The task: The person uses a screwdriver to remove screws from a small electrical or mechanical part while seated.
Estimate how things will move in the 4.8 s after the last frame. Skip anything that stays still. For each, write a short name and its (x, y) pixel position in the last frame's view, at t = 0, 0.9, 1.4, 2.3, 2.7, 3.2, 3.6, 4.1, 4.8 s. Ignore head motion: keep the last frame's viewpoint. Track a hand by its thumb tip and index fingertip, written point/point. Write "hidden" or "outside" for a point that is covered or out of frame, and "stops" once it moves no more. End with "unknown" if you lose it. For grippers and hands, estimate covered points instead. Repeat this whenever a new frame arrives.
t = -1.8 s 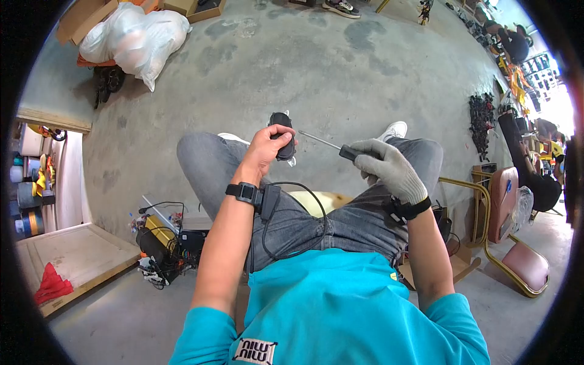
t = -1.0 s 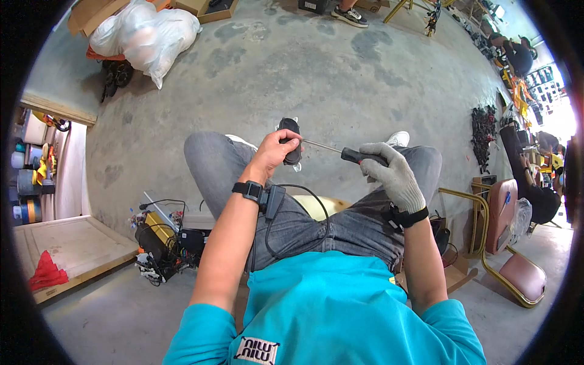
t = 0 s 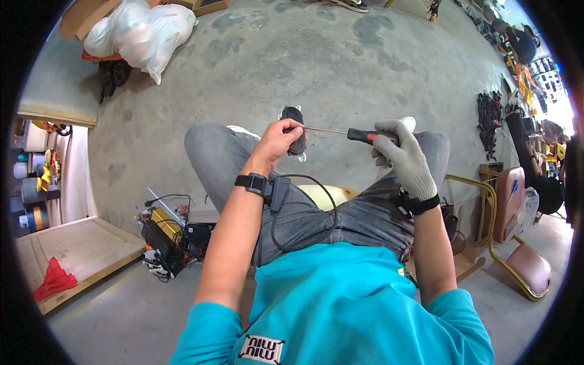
black oval display unit with white mounting tabs: (294, 130) (296, 133) (299, 133) (291, 120) (290, 113) (298, 116) (303, 121) (305, 122) (306, 125)
screwdriver with black and red handle: (351, 134) (354, 134) (355, 133) (374, 119) (374, 119) (367, 119) stops
left hand: (299, 128)/(302, 128) (303, 133)/(305, 132) (304, 135)/(306, 134) (292, 122)/(294, 108) (270, 110)/(294, 98) (280, 111)/(298, 98) (290, 117)/(304, 110) (295, 119)/(307, 116) (298, 120)/(308, 118)
right hand: (377, 144)/(375, 131) (382, 145)/(382, 127) (380, 137)/(381, 125) (400, 129)/(397, 122) (403, 126)/(398, 121) (399, 125)/(395, 119) (395, 126)/(394, 115) (392, 126)/(391, 116) (392, 134)/(393, 114)

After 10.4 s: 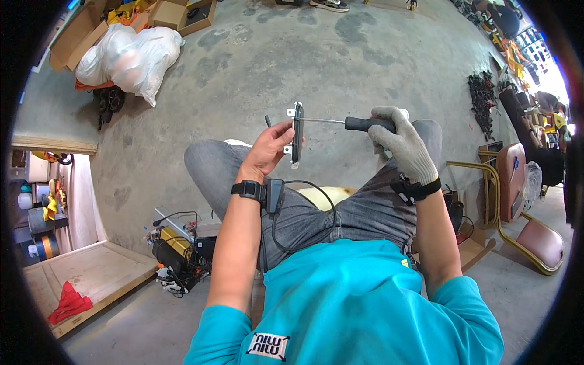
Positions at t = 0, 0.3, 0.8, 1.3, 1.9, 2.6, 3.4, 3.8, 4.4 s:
black oval display unit with white mounting tabs: (297, 135) (297, 135) (287, 130) (288, 116) (299, 114) (303, 113) (289, 110) stops
screwdriver with black and red handle: (348, 123) (348, 123) (358, 103) (348, 127) (362, 117) (362, 114) (352, 110) (353, 121) (350, 123)
right hand: (374, 125)/(375, 118) (373, 126)/(373, 121) (379, 103)/(377, 105) (353, 128)/(354, 131) (366, 119)/(364, 123) (365, 116)/(364, 121) (374, 114)/(366, 113) (374, 127)/(367, 122) (371, 128)/(365, 122)

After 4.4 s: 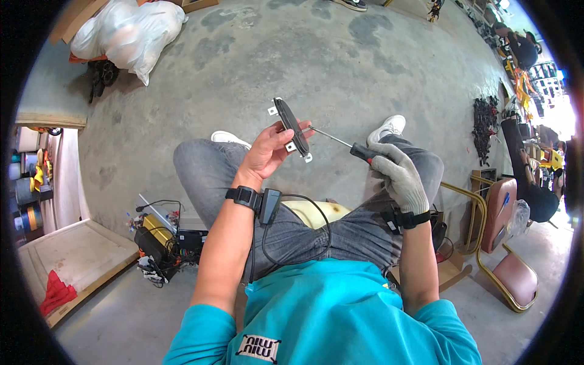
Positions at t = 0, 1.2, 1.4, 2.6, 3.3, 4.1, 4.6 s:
black oval display unit with white mounting tabs: (291, 128) (297, 132) (299, 134) (300, 134) (295, 132) (300, 140) (300, 142)
screwdriver with black and red handle: (353, 149) (352, 151) (352, 151) (351, 145) (366, 149) (357, 154) (357, 156)
left hand: (288, 131)/(299, 120) (301, 144)/(302, 125) (303, 149)/(304, 127) (304, 149)/(304, 128) (284, 125)/(304, 126) (287, 130)/(308, 136) (290, 132)/(309, 139)
right hand: (375, 159)/(369, 150) (374, 162)/(368, 154) (375, 159)/(368, 151) (371, 156)/(375, 146) (397, 159)/(394, 147) (389, 164)/(386, 149) (387, 173)/(390, 151)

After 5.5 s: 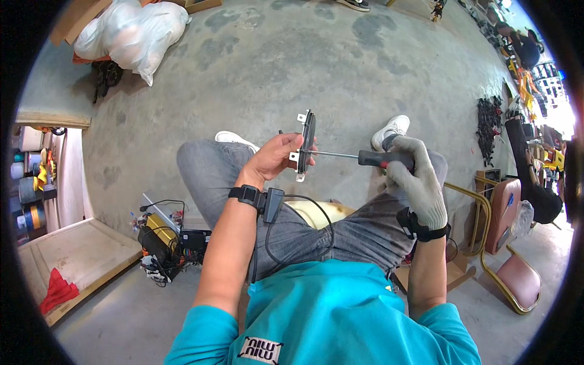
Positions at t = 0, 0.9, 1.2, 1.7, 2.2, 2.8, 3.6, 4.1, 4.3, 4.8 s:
right hand: (392, 164)/(396, 142) (390, 168)/(392, 148) (391, 167)/(392, 148) (389, 168)/(389, 153) (393, 162)/(395, 145) (389, 164)/(391, 150) (389, 164)/(389, 152) (392, 162)/(391, 149) (390, 164)/(390, 151) (388, 164)/(388, 153)

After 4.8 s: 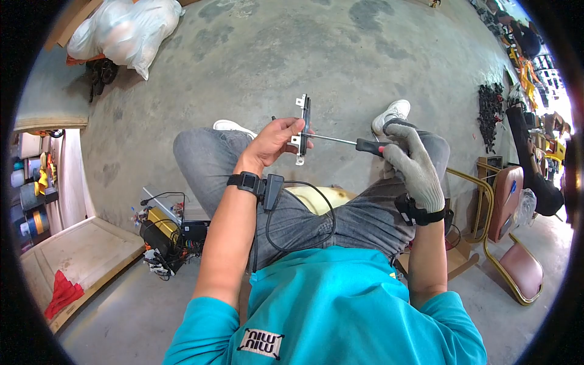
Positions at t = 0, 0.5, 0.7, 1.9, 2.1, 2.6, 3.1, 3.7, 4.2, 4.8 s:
black oval display unit with white mounting tabs: (304, 129) (294, 121) (290, 117) (293, 108) (292, 108) (281, 112) (283, 119) (286, 124) stops
screwdriver with black and red handle: (359, 144) (368, 136) (366, 116) (350, 125) (350, 125) (353, 108) (362, 124) (356, 136) stops
left hand: (301, 121)/(310, 127) (298, 115)/(304, 124) (286, 106)/(294, 114) (285, 103)/(298, 102) (283, 102)/(298, 102) (288, 106)/(292, 103) (296, 119)/(294, 108) (300, 129)/(300, 115) stops
right hand: (389, 147)/(389, 136) (394, 141)/(391, 134) (390, 117)/(387, 115) (353, 125)/(356, 129) (354, 123)/(356, 129) (362, 108)/(365, 110) (390, 122)/(382, 121) (385, 134)/(376, 134) stops

